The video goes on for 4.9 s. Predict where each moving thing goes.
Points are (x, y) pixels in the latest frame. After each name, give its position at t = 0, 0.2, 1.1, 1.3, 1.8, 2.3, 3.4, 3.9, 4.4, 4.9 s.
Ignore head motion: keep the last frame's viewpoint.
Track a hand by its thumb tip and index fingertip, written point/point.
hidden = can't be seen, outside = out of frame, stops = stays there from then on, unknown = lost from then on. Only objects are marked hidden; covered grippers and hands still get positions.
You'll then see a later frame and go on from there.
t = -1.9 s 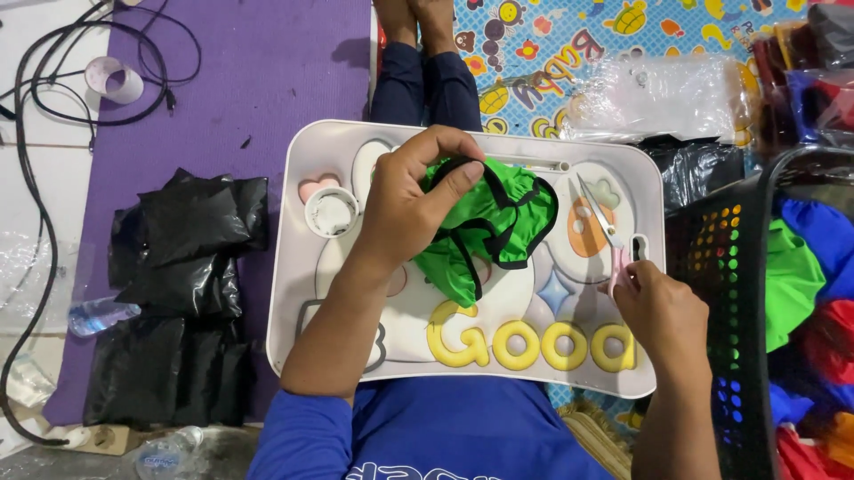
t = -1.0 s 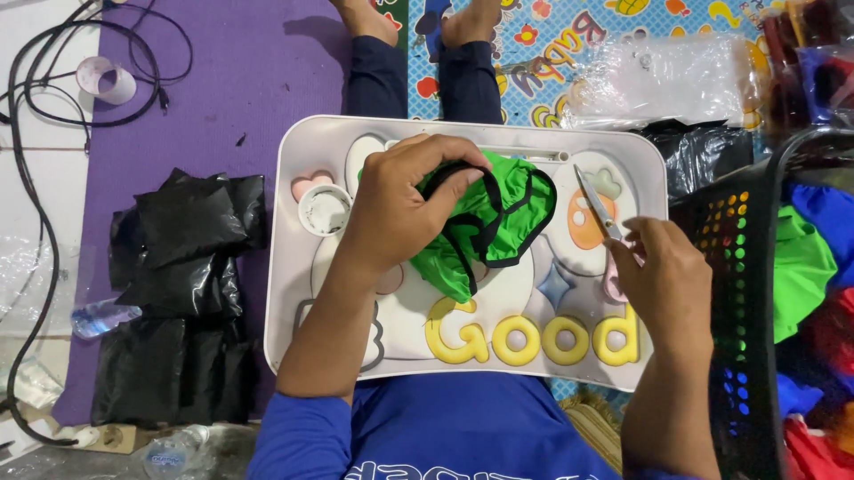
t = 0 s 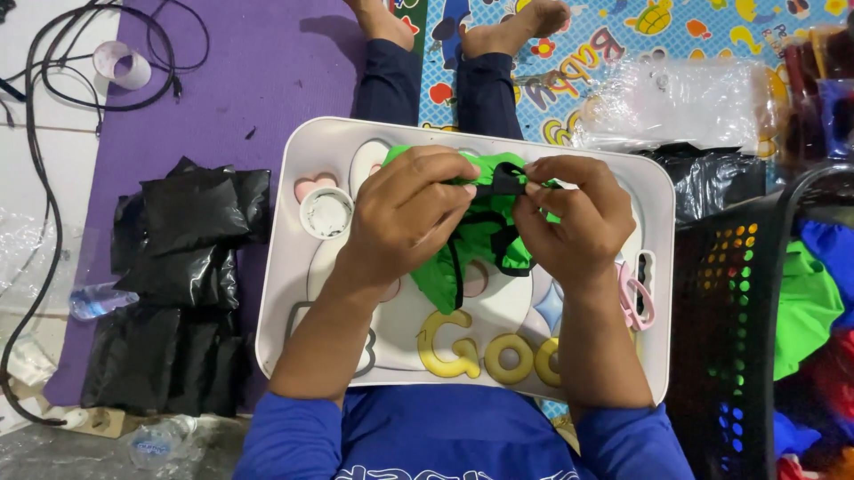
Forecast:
left hand: (474, 167)/(464, 198) (469, 167)/(464, 203) (473, 184)/(486, 189) (476, 188)/(487, 185) (497, 203)/(489, 186) (501, 208)/(489, 180) (495, 193)/(501, 180) (498, 186)/(500, 183) (498, 184)/(494, 181) (506, 197)/(498, 193)
right hand: (533, 176)/(532, 195) (535, 176)/(537, 196) (506, 214)/(523, 203) (510, 201)/(512, 190) (515, 197)/(524, 222) (514, 196)/(518, 217) (518, 188)/(521, 193) (507, 184)/(507, 184) (540, 188)/(534, 189) (519, 187)/(523, 192)

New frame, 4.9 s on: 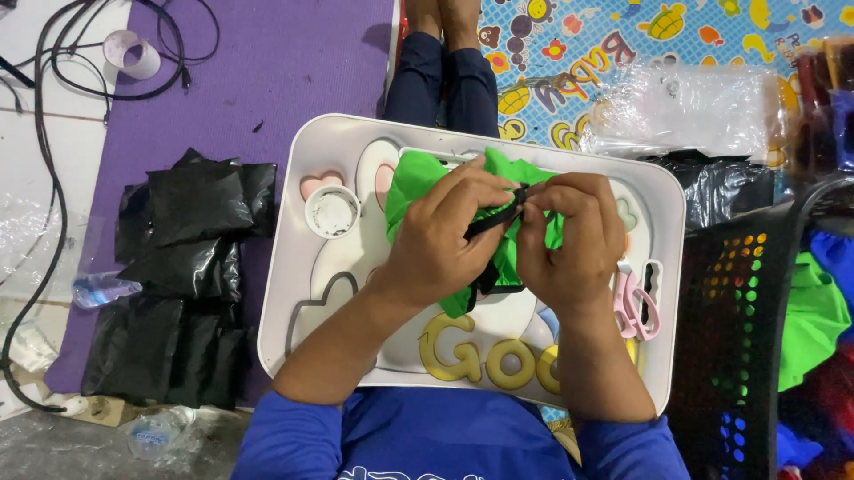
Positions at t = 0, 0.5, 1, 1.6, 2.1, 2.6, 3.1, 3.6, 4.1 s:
green fabric cover with black trim: (488, 227) (486, 239) (487, 249) (489, 250) (484, 255) (478, 256) stops
pink-handled scissors: (623, 269) (623, 269) (628, 274) (636, 304) (573, 289) (563, 282) (563, 283) (608, 277) (568, 287)
left hand: (515, 205)/(508, 200) (488, 187)/(475, 171) (492, 192)/(482, 184) (496, 207)/(496, 193) (508, 223)/(506, 203) (508, 237)/(506, 217) stops
right hand: (530, 195)/(533, 200) (643, 275)/(665, 265) (638, 329)/(657, 314) (633, 370)/(616, 325) (566, 332)/(604, 300) (597, 316)/(603, 295) (615, 315)/(605, 294) (595, 318)/(635, 288) (608, 317)/(608, 294)

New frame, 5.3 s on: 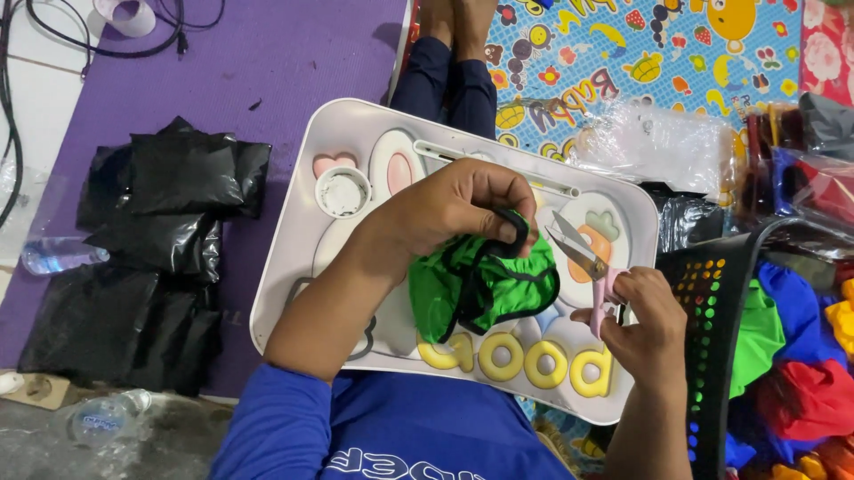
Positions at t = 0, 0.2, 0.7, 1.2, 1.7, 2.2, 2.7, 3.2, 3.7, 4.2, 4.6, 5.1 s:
green fabric cover with black trim: (480, 277) (472, 288) (470, 291) (464, 292) (463, 292) (460, 291) (461, 288) (474, 278) (488, 269) (487, 269) (483, 272) (480, 274)
pink-handled scissors: (596, 268) (595, 273) (596, 269) (605, 270) (613, 266) (629, 265) (640, 263) (615, 265) (588, 268) (575, 270) stops
left hand: (521, 240)/(529, 224) (513, 237)/(524, 222) (502, 248)/(519, 231) (500, 246)/(516, 232) (501, 245)/(517, 232) (500, 250)/(518, 235) (501, 244)/(516, 230) (517, 221)/(535, 185) (507, 208)/(530, 198) (533, 217)/(536, 199) (522, 225)/(527, 204) (521, 228)/(525, 209)
right hand: (583, 297)/(606, 286) (606, 297)/(606, 293) (593, 313)/(617, 285) (614, 311)/(631, 287) (633, 312)/(644, 282) (656, 286)/(672, 285) (669, 273)/(681, 273) (607, 305)/(642, 286) (565, 329)/(588, 295) (556, 328)/(578, 296) (572, 312)/(580, 289) (581, 315)/(584, 289)

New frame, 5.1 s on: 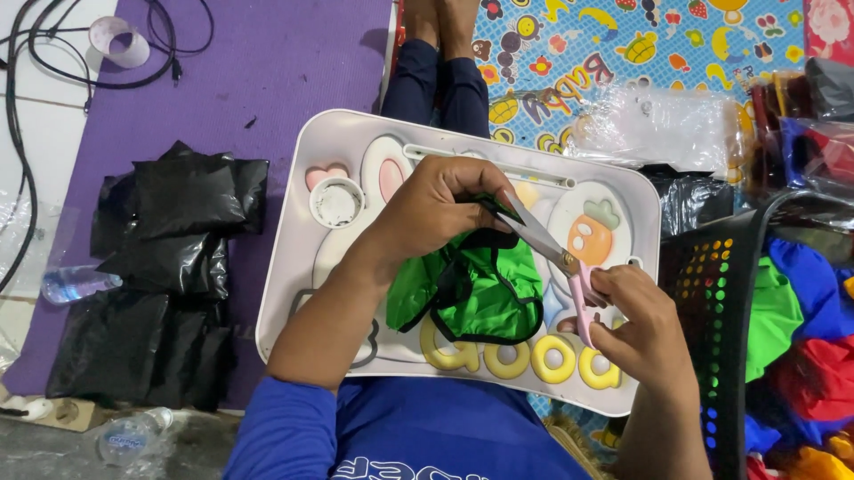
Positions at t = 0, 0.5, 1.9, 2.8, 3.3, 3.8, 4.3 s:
green fabric cover with black trim: (471, 276) (470, 276) (477, 267) (483, 245) (479, 232) (464, 219) (456, 216)
pink-handled scissors: (567, 261) (571, 260) (610, 257) (577, 275) stops
left hand: (509, 227)/(512, 207) (505, 226)/(509, 204) (507, 198)/(496, 178) (498, 195)/(506, 190) (509, 196)/(510, 201) (516, 197)/(510, 208) (515, 195)/(514, 208)
right hand: (581, 309)/(583, 283) (587, 308)/(587, 281) (576, 320)/(594, 296) (554, 345)/(576, 310) (568, 348)/(588, 321) (578, 350)/(592, 309) (585, 349)/(591, 311)

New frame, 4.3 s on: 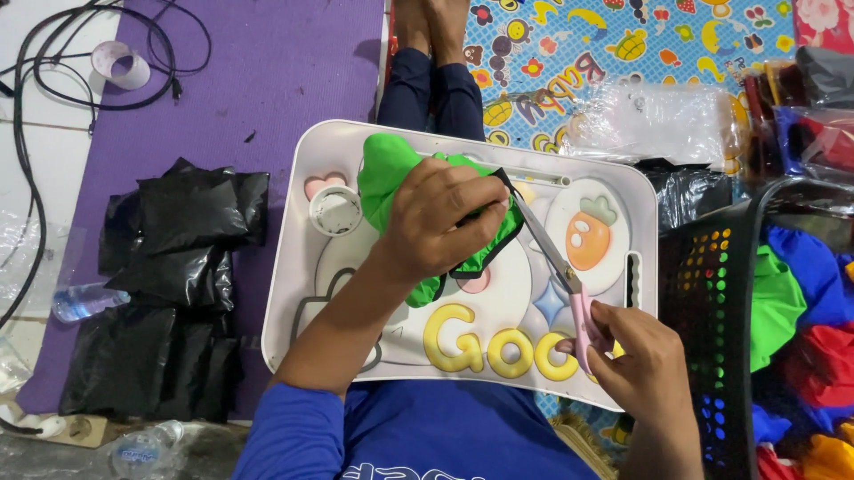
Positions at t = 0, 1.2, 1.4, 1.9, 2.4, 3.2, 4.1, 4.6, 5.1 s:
green fabric cover with black trim: (446, 221) (444, 221) (443, 222) (443, 222) (440, 222) (440, 243) (442, 255) (445, 254) (448, 250)
pink-handled scissors: (571, 280) (575, 272) (578, 272) (568, 274) (576, 273) (567, 277) (571, 279) (568, 277) (629, 241)
left hand: (503, 199)/(501, 212) (498, 194)/(498, 198) (500, 194)/(500, 198) (506, 199)/(502, 206) (498, 202)/(495, 213) (485, 233)/(492, 218) (484, 228)/(478, 213) (485, 232)/(478, 214) (489, 205)/(483, 183)
right hand: (583, 348)/(588, 310) (549, 347)/(571, 315) (554, 346)/(577, 311) (561, 348)/(583, 312) (570, 342)/(598, 307) (555, 352)/(580, 314) (561, 343)/(591, 314) (560, 338)/(587, 312) (604, 294)/(621, 281)

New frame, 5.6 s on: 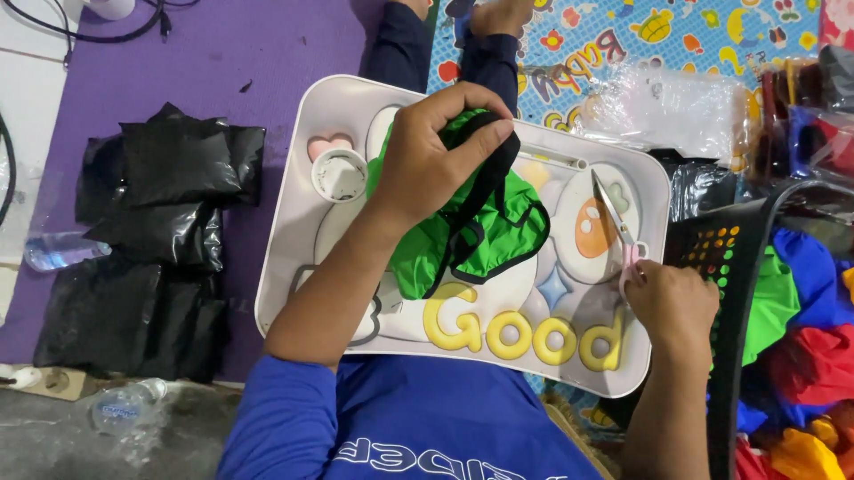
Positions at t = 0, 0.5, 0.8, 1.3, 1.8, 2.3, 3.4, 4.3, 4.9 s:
green fabric cover with black trim: (467, 216) (479, 216) (493, 217) (503, 171) (524, 197) (516, 202) (540, 190) (542, 196) (549, 193)
pink-handled scissors: (627, 240) (647, 276) stops
left hand: (507, 131)/(504, 125) (524, 159)/(524, 139) (487, 167)/(519, 139) (457, 129)/(464, 107) (460, 118)/(466, 135) (484, 126)/(476, 139) (478, 156)/(518, 138) (536, 169)/(532, 153) (535, 166)/(527, 147)
right hand: (635, 272)/(648, 285) (583, 222)/(616, 192) (546, 176)/(561, 160) (586, 150)/(597, 142) (648, 143)/(629, 157) (580, 192)/(584, 152) (586, 177)/(615, 162) (577, 163)/(580, 158) (595, 160)/(592, 167)

